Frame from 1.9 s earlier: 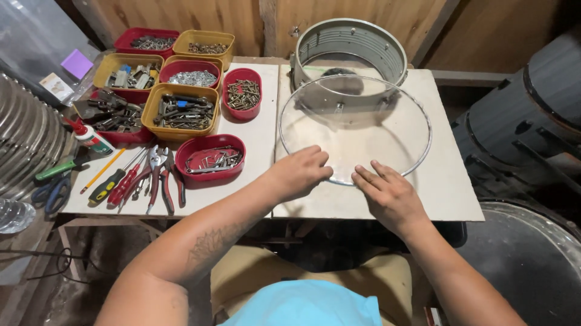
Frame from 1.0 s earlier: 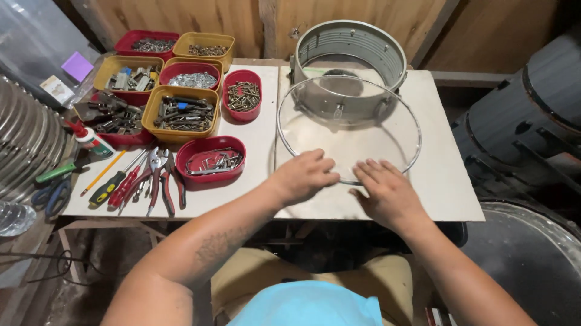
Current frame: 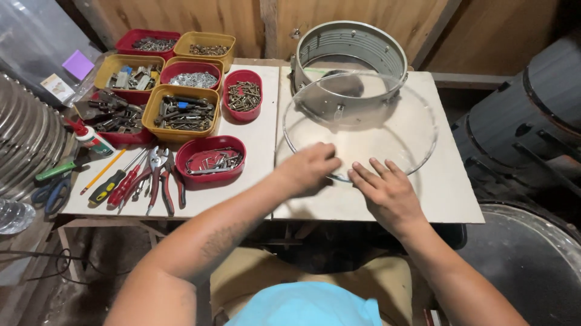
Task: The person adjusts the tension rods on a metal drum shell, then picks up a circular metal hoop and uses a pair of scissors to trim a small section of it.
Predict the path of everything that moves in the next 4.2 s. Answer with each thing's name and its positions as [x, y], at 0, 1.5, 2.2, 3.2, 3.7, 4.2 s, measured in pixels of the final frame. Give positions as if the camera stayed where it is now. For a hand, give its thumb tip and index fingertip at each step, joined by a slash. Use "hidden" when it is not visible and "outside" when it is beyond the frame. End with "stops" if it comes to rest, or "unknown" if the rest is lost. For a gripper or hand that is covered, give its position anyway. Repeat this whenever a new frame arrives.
metal hoop with clear drumhead: [360, 127] [358, 124] [357, 115] [363, 126] [357, 127] [349, 134]
scissors with dark blue handles: [58, 185] [58, 185] [49, 186] hidden hidden [98, 229]
left hand: [333, 185]/[334, 167] [261, 178]/[258, 171] [76, 198]/[60, 195] [67, 181]/[63, 187] [53, 196]/[52, 202] [62, 231]/[67, 232]
right hand: [361, 186]/[350, 174] [343, 180]/[346, 170] [318, 173]/[323, 164] [320, 186]/[322, 177] [319, 191]/[324, 180] [313, 200]/[315, 192]

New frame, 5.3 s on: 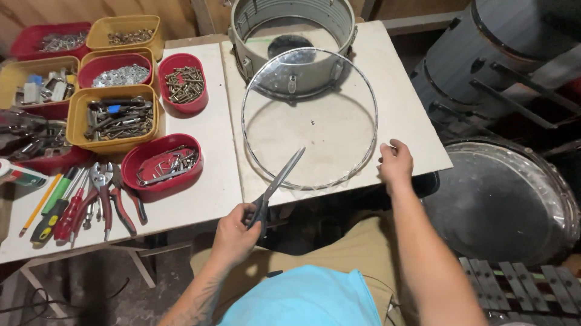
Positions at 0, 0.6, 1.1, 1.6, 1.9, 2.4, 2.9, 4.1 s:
metal hoop with clear drumhead: [310, 118] [343, 150] [313, 158] [291, 149] [287, 151] [282, 150] [284, 149] [277, 151]
scissors with dark blue handles: [270, 192] [249, 195] [270, 206] [244, 213] [224, 211] [227, 195] [236, 196] [216, 206]
left hand: [259, 225]/[255, 211] [250, 234]/[239, 219] [262, 243]/[254, 219] [237, 247]/[233, 220] [209, 240]/[208, 211] [203, 210]/[211, 196] [210, 213]/[219, 198] [188, 224]/[197, 209]
right hand: [380, 145]/[389, 142] [387, 192]/[387, 184] [342, 205]/[340, 202] [311, 195]/[318, 178] [307, 195]/[309, 186] [304, 195]/[306, 183] [301, 194]/[303, 180] [295, 195]/[299, 182]

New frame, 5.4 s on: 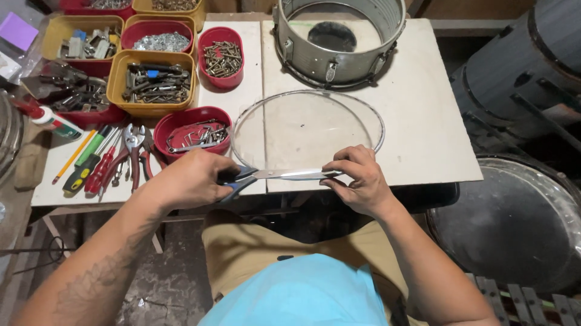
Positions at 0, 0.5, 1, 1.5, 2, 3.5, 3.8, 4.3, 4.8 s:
scissors with dark blue handles: [270, 176] [274, 177] [280, 178] [281, 172] [263, 170] [244, 177] [247, 179] [253, 189] [247, 190]
left hand: [233, 192]/[240, 179] [240, 199]/[242, 183] [249, 201]/[245, 187] [252, 196]/[248, 178] [225, 190]/[231, 171] [204, 196]/[215, 183] [210, 201]/[218, 189] [222, 218]/[222, 206] [212, 217]/[218, 204]
right hand: [319, 179]/[324, 170] [314, 180]/[320, 171] [309, 178]/[314, 171] [335, 171]/[346, 146] [339, 165]/[352, 151] [312, 180]/[313, 169] [311, 178]/[314, 167] [309, 178]/[313, 176] [308, 182]/[305, 179]

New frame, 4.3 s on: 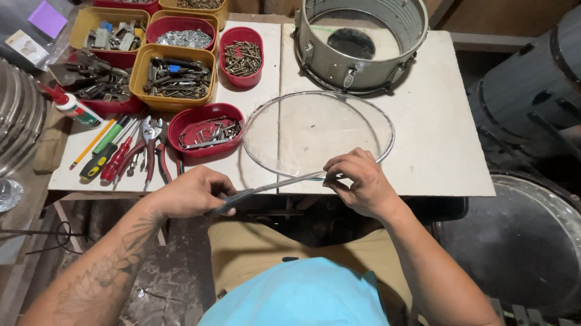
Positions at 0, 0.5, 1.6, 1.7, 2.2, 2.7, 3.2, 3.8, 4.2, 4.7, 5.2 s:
scissors with dark blue handles: [266, 188] [260, 189] [250, 177] [250, 175] [257, 172] [264, 169] [283, 169] [285, 173] [286, 170] [295, 170] [295, 174]
left hand: [235, 214]/[235, 203] [224, 213]/[231, 201] [210, 194]/[219, 177] [210, 194]/[218, 176] [214, 191]/[224, 172] [226, 185]/[232, 170] [245, 191]/[247, 176] [244, 190]/[249, 178] [248, 186]/[254, 173] [254, 186]/[258, 172] [259, 190]/[260, 175]
right hand: [323, 181]/[327, 179] [322, 185]/[320, 182] [324, 182]/[316, 180] [324, 179]/[317, 178] [323, 177]/[317, 180] [323, 174]/[318, 179] [322, 174]/[321, 171] [326, 180]/[357, 167] [327, 177]/[361, 166] [326, 178]/[359, 166] [323, 179]/[324, 175]

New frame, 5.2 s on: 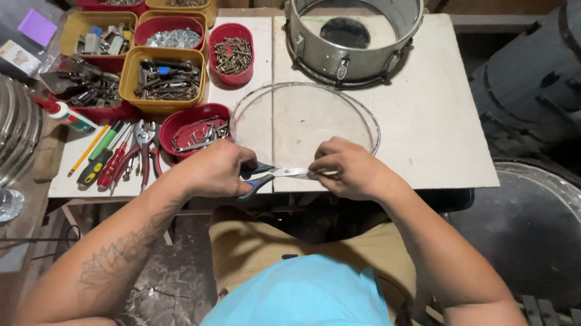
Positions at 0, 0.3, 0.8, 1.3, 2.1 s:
metal hoop with clear drumhead: [305, 129] [305, 129] [305, 129] [308, 130] [301, 144]
scissors with dark blue handles: [285, 172] [285, 173] [270, 169] [256, 167] [245, 141]
left hand: [248, 190]/[250, 174] [249, 191]/[252, 174] [230, 184]/[236, 169] [214, 182]/[226, 169] [203, 172]/[206, 155]

